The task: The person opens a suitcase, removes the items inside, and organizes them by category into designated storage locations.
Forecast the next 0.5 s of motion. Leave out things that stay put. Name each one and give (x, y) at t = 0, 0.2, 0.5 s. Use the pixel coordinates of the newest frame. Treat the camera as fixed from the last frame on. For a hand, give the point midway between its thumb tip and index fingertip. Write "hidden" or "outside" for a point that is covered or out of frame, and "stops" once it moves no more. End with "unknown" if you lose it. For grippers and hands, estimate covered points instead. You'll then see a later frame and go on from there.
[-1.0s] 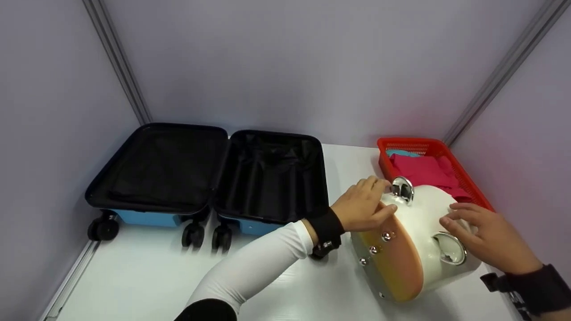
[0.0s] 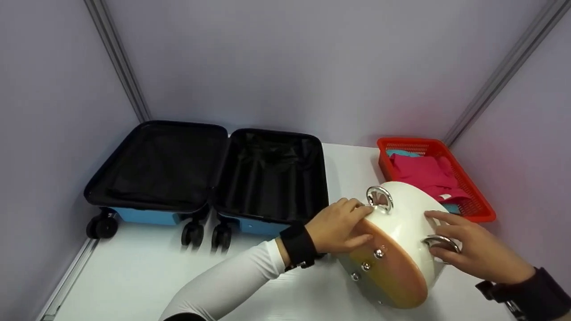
round white storage case with amber lid: (395, 244) (391, 242) (389, 232)
right hand: (425, 245) (423, 241) (426, 224)

